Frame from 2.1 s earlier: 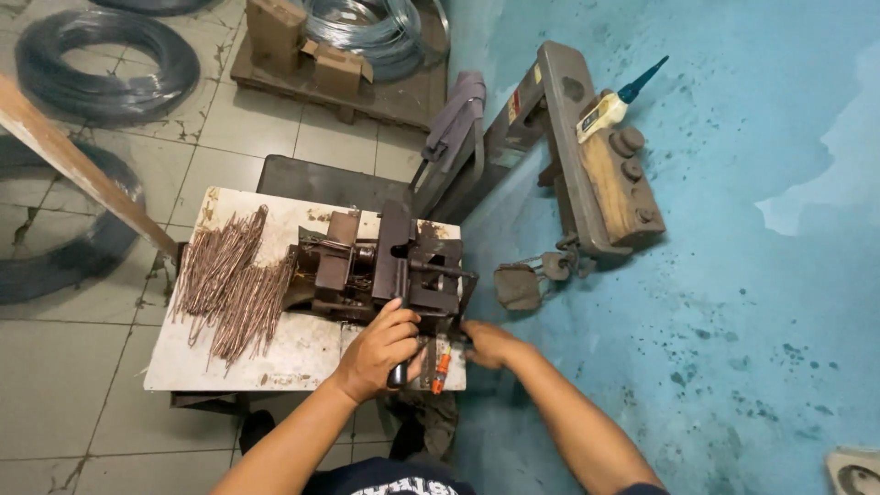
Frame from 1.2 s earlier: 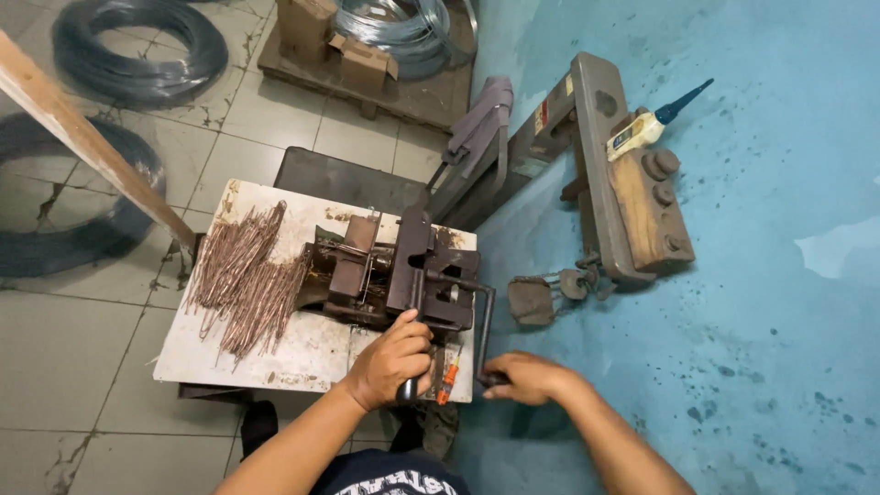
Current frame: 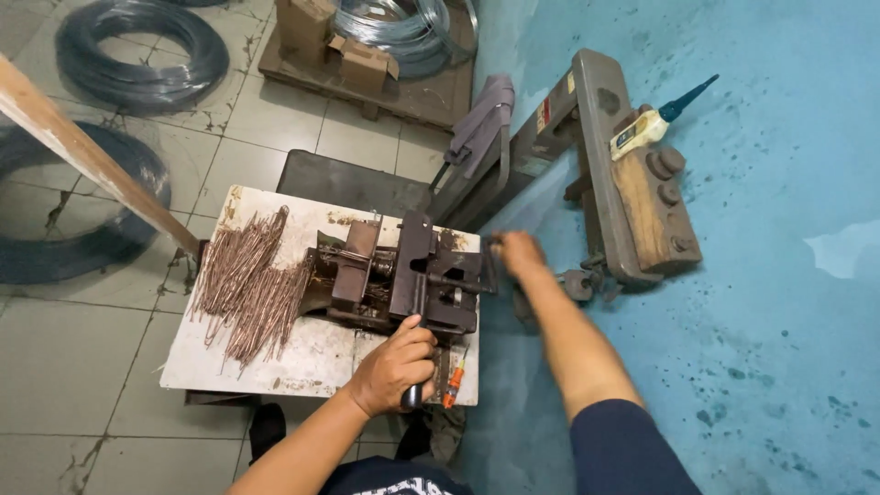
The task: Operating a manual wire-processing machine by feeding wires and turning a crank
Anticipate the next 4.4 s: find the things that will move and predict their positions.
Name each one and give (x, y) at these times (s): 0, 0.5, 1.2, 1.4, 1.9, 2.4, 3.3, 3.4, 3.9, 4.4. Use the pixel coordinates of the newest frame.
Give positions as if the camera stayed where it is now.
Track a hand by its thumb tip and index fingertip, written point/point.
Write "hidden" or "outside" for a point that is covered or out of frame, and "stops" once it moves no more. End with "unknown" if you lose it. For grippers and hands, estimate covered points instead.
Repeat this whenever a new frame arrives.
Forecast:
black metal crank handle: (488, 256) (529, 299) (485, 299) (491, 328) (547, 365) (527, 349) (489, 291) stops
hinged clamp lever with black handle: (417, 319) (417, 319) (416, 314) (420, 311) (438, 255) (428, 138) (431, 125) stops
left hand: (438, 375)/(425, 375) (439, 374)/(426, 375) (439, 371)/(429, 371) (446, 377)/(430, 370) (492, 252)/(467, 263) (446, 136)/(440, 93) (291, 283)/(286, 277) (298, 278)/(295, 273) (294, 263)/(296, 268) (268, 223)/(261, 221)
right hand: (493, 248)/(490, 237) (556, 329)/(549, 311) (483, 329)/(491, 332) (454, 351)/(457, 350) (507, 374)/(535, 395) (491, 364)/(504, 383) (439, 349)/(450, 342) (431, 354)/(439, 349) (445, 371)/(449, 368) (429, 360)/(430, 353)

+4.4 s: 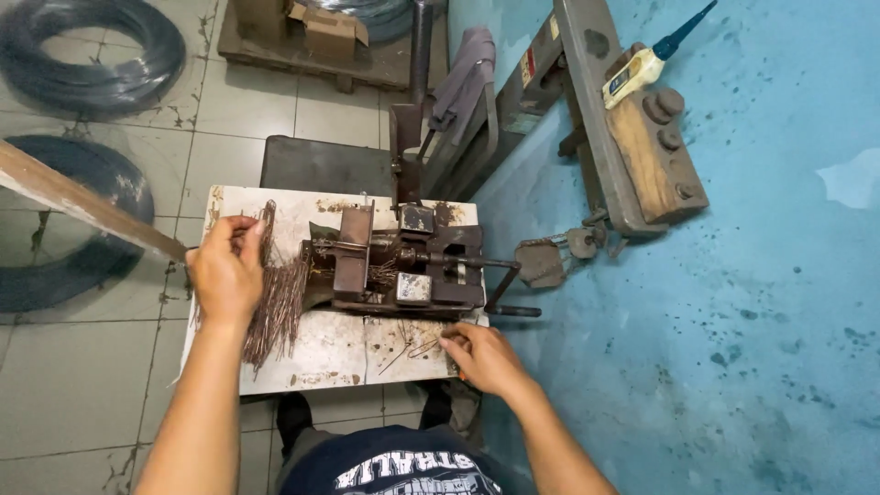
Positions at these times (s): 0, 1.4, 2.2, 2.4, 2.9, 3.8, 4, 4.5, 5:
black metal crank handle: (503, 286) (503, 286) (508, 273) (507, 285) (490, 239) (489, 281) (490, 280) (516, 324) (514, 223)
hinged clamp lever with black handle: (415, 102) (415, 102) (415, 102) (415, 102) (415, 102) (415, 102) (416, 98) (436, 258) (422, 300)
thin looped copper wire: (265, 234) (396, 251) (382, 247) (381, 247) (380, 247) hidden hidden hidden hidden
left hand: (259, 226)/(252, 225) (379, 278)/(378, 249) (370, 260)/(375, 251) (367, 259)/(375, 254) (364, 269)/(379, 236) (402, 173)/(381, 135) (426, 68)/(382, 42) (491, 252)/(464, 264) (459, 351)/(443, 359)
right hand: (444, 344)/(444, 336) (423, 257)/(422, 253) (489, 295)/(489, 278) (511, 300)/(515, 281) (492, 274)/(494, 228) (472, 326)/(480, 288) (480, 330)/(483, 289) (517, 370)/(521, 362) (525, 185)/(533, 180)

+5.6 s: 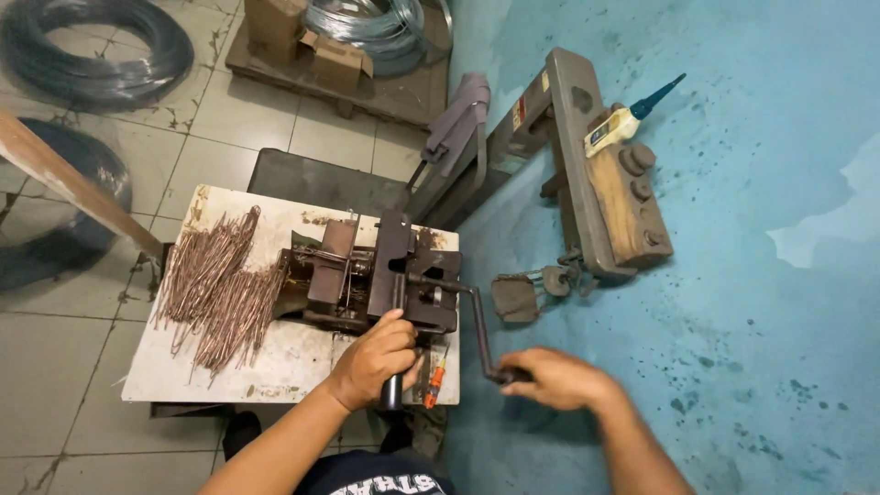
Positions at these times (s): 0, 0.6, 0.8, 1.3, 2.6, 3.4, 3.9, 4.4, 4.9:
black metal crank handle: (483, 338) (459, 308) (487, 308) (462, 304) (501, 251) (527, 341) (511, 367) (492, 347) (481, 337)
hinged clamp lever with black handle: (396, 313) (393, 313) (397, 314) (397, 314) (395, 315) (415, 281) (412, 149) (407, 129) (407, 129)
left hand: (422, 358)/(408, 365) (418, 362)/(407, 364) (419, 361)/(409, 364) (421, 355)/(405, 363) (421, 360)/(406, 363) (452, 314)/(425, 327) (446, 144)/(422, 129) (378, 178)/(390, 148) (356, 267)/(357, 265)
right hand: (500, 386)/(494, 371) (453, 351)/(458, 340) (521, 363)/(516, 352) (450, 344)/(454, 337) (524, 241)/(526, 223) (504, 385)/(507, 367) (488, 405)/(491, 390) (479, 383)/(480, 370) (472, 373)/(474, 358)

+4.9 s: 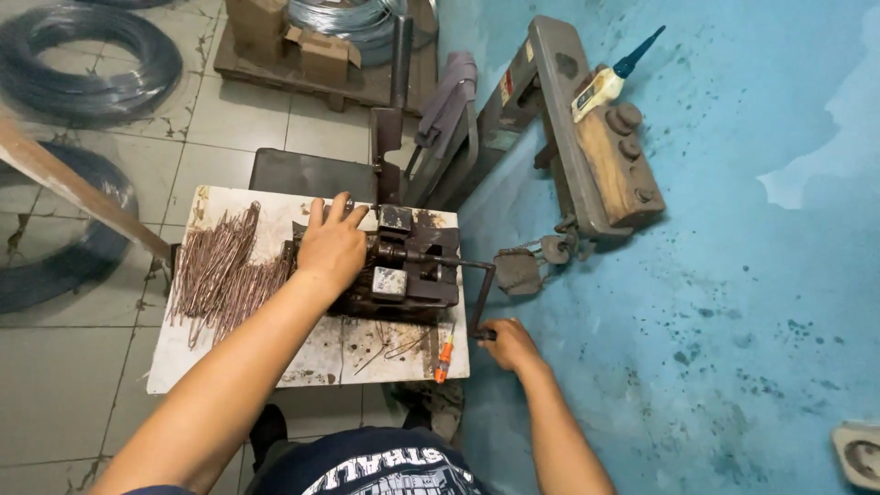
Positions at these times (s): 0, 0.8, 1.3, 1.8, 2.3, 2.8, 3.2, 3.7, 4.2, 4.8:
black metal crank handle: (483, 301) (472, 268) (472, 268) (472, 268) (472, 268) (472, 268) (472, 268) (472, 268) (472, 268) (494, 266)
thin looped copper wire: hidden hidden hidden hidden (263, 225) (344, 270) (368, 249) (366, 243) (370, 254) (360, 246)
left hand: (358, 246)/(358, 245) (263, 245)/(262, 234) (255, 282)/(248, 271) (262, 264)/(260, 261) (260, 201)/(255, 199) (310, 240)/(305, 239) (324, 244)/(314, 238) (346, 263)/(346, 238) (358, 262)/(355, 248) (344, 252)/(354, 251)
right hand: (480, 343)/(482, 329) (461, 333)/(469, 308) (387, 364)/(388, 357) (411, 380)/(412, 377) (403, 363)/(401, 356) (381, 307)/(379, 297) (421, 272)/(421, 270) (403, 245)/(403, 246) (389, 272)/(390, 270) (494, 284)/(498, 269)

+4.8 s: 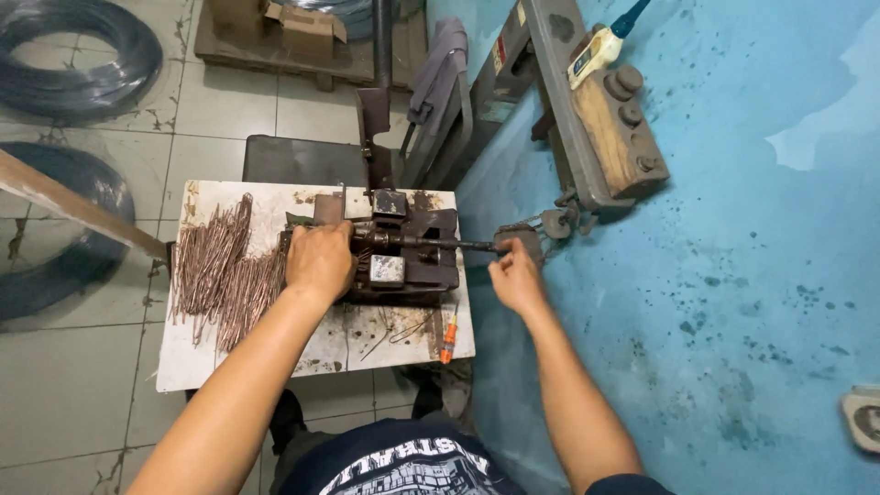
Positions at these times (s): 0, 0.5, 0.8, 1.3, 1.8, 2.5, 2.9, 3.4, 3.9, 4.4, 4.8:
black metal crank handle: (495, 247) (468, 253) (460, 223) (463, 266) (476, 299) (481, 202) (467, 285) (476, 206) (496, 269) (468, 271) (489, 201)
hinged clamp lever with black handle: (380, 89) (380, 89) (380, 89) (380, 89) (386, 81) (401, 284) stops
left hand: (341, 242)/(351, 240) (335, 249)/(352, 226) (342, 270)/(350, 226) (361, 196)/(347, 161) (424, 52)/(390, 22) (430, 329)/(421, 331) (432, 333)/(420, 336) stops
right hand: (496, 265)/(500, 249) (470, 266)/(472, 264) (464, 262)/(464, 214) (448, 317)/(462, 277) (480, 347)/(477, 312) (495, 179)/(492, 157) (474, 335)/(467, 314) (486, 179)/(485, 163) (532, 304)/(523, 292) (464, 310)/(471, 302) (518, 180)/(522, 159)

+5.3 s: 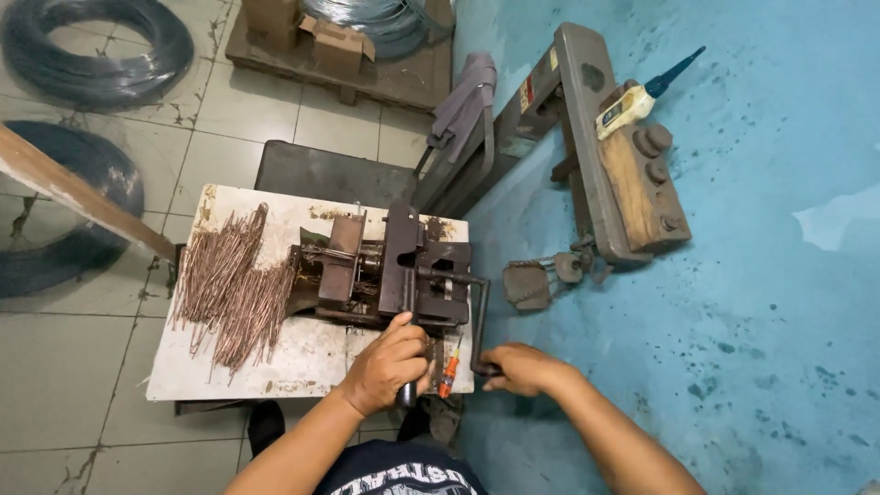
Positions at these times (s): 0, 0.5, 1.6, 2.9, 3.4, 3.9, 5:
black metal crank handle: (480, 327) (494, 235) (523, 347) (489, 294) stops
hinged clamp lever with black handle: (408, 313) (408, 313) (416, 251) (407, 119) stops
thin looped copper wire: hidden hidden hidden hidden hidden (272, 252) (380, 266)
left hand: (434, 367)/(418, 374) (435, 367)/(419, 373) (477, 249)/(450, 262) (266, 265)/(263, 261) (274, 267)/(271, 265) (274, 239)/(270, 240) (330, 287)/(326, 272)
right hand: (485, 390)/(482, 365) (512, 207)/(513, 195) (491, 373)/(528, 392) (453, 348)/(461, 329) (427, 386)/(431, 376) (434, 387)/(436, 376) (439, 284)/(433, 282)

